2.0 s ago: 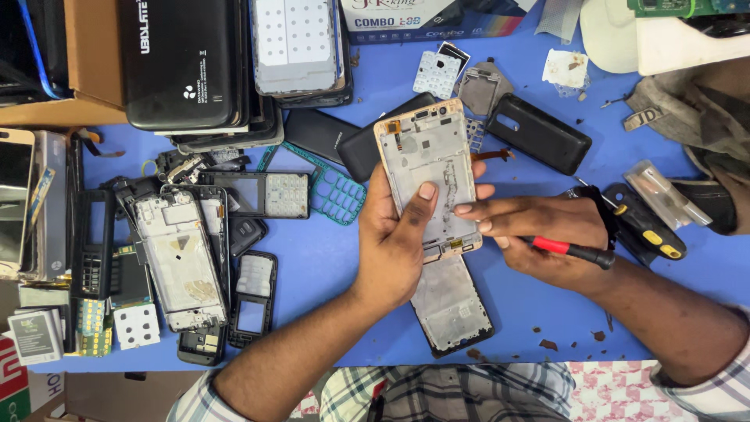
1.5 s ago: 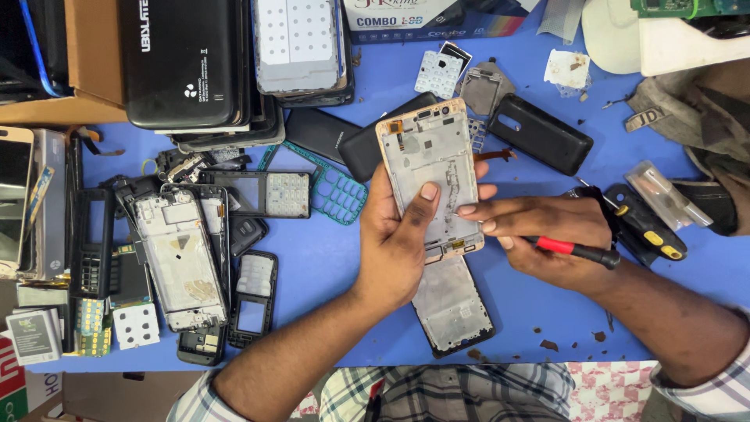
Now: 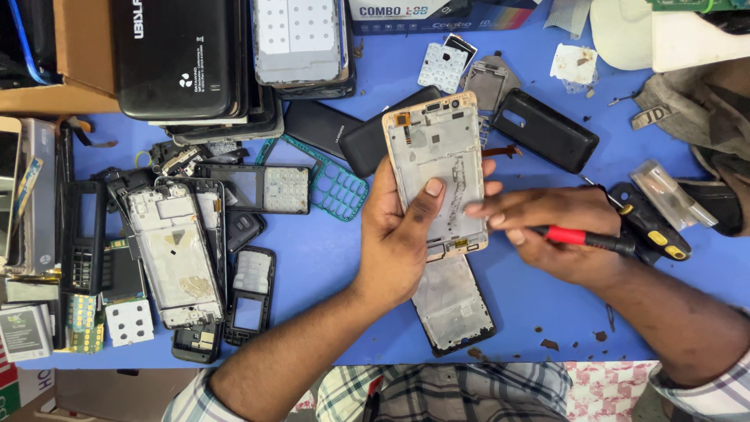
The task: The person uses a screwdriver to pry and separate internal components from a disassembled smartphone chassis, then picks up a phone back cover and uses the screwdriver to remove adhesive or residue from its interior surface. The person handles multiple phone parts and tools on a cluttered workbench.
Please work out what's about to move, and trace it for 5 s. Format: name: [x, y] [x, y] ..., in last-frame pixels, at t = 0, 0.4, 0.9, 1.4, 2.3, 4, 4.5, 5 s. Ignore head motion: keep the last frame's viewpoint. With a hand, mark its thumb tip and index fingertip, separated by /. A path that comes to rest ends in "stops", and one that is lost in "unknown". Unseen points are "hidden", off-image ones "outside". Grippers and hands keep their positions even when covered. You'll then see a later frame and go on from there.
gold-edged smartphone chassis: [437, 176] [437, 174] [371, 179] outside [338, 270] [353, 299] stops
red and black screwdriver: [566, 236] [575, 238] [610, 235] [554, 239] [573, 195] hidden [548, 311] [505, 295]
left hand: [435, 181]/[440, 144] [433, 180]/[440, 142] [370, 188]/[363, 126] outside [332, 279]/[299, 243] [356, 368]/[346, 368] outside unknown
right hand: [509, 229]/[501, 225] [512, 237]/[501, 224] [579, 257]/[552, 171] [520, 226]/[491, 214] [530, 166]/[541, 170] unknown

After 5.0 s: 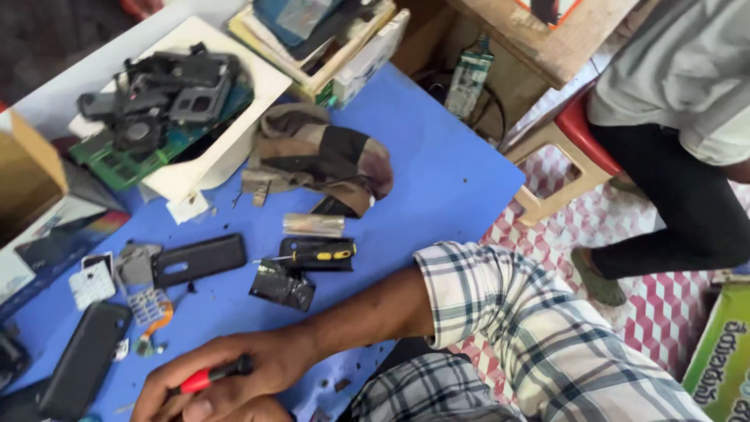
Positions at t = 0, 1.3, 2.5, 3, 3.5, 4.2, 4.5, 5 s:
red and black screwdriver: [195, 381] [243, 383] [217, 311] [222, 291] [259, 238] [263, 260] [252, 262] [251, 262]
right hand: [201, 412]/[178, 421] [255, 421]/[215, 402] [221, 340]/[203, 306] [228, 303]/[207, 290] [268, 240]/[243, 244] [225, 265]/[243, 262] [213, 268]/[233, 268] [213, 268]/[237, 271]

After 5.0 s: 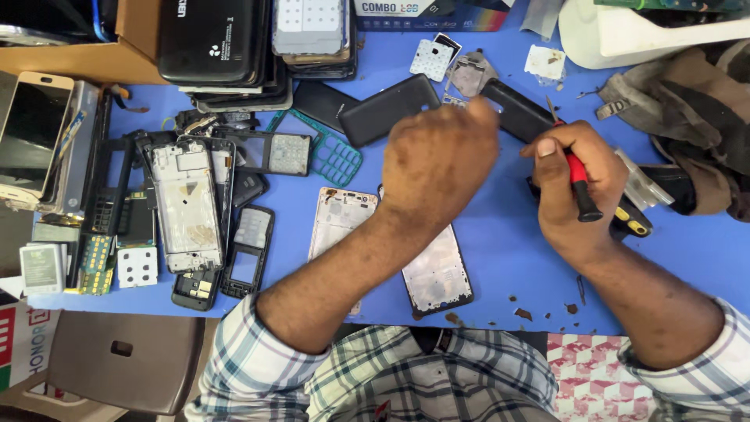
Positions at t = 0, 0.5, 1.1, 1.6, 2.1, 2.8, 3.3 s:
red and black screwdriver: [574, 166] [582, 168] [593, 167] [598, 160] [595, 158] [594, 159] [585, 159]
left hand: [475, 125]/[464, 135] [532, 142]/[510, 165] [554, 233]/[511, 226] [542, 194]/[523, 191] [505, 105]/[493, 135] [529, 131]/[515, 151] [530, 230]/[493, 225]
right hand: [547, 140]/[538, 159] [557, 147]/[553, 153] [569, 139]/[557, 154] [572, 139]/[564, 153] [571, 131]/[560, 150] [567, 143]/[567, 149] [553, 142]/[548, 153]

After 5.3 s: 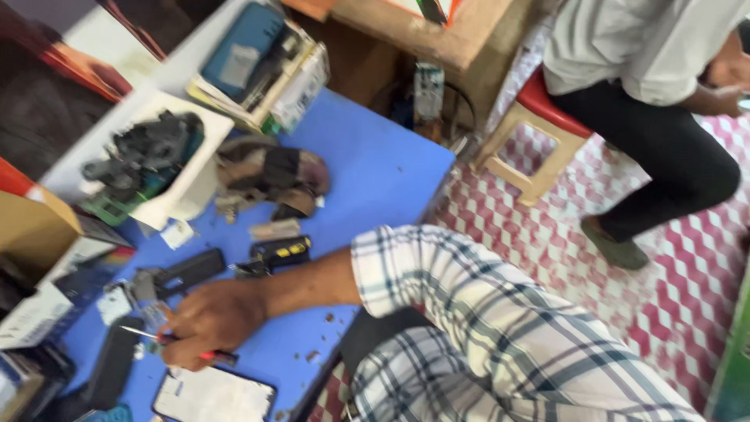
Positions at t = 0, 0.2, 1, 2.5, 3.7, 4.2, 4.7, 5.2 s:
red and black screwdriver: [193, 349] [171, 352] [317, 394] [257, 387] [215, 402] [188, 385] [182, 371] [189, 375]
right hand: [188, 367]/[188, 361] [178, 366]/[165, 359] [288, 390]/[282, 390] [234, 399]/[233, 390] [191, 410]/[181, 414] [169, 394]/[154, 397] [161, 384]/[148, 384] [169, 394]/[156, 389]

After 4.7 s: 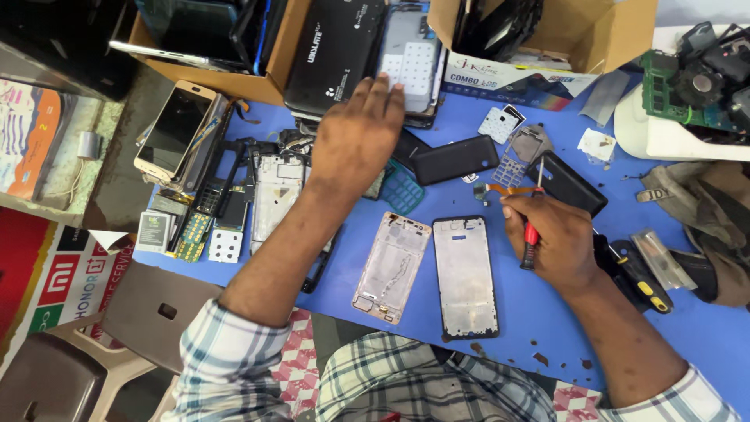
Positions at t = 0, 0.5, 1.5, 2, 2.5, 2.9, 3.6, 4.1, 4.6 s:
red and black screwdriver: [532, 227] [524, 233] [558, 221] [581, 216] [566, 221] [554, 235] [543, 245] [625, 214] [629, 200]
gray phone back cover with dotted white patch: [410, 59] [408, 55] [439, 106] [538, 200] [483, 171] [467, 155] [476, 175] [496, 190] [496, 199]
left hand: [386, 116]/[393, 86] [391, 103]/[391, 81] [408, 157]/[405, 130] [512, 227]/[512, 169] [479, 143]/[510, 142] [413, 119]/[490, 126] [429, 133]/[516, 153] [477, 148]/[525, 170] [480, 159]/[504, 195]
right hand: [505, 208]/[509, 200] [495, 217]/[499, 205] [532, 216]/[512, 190] [555, 208]/[538, 190] [545, 203]/[542, 193] [562, 244]/[538, 203] [511, 226]/[524, 213] [574, 208]/[627, 181] [580, 198]/[624, 178]

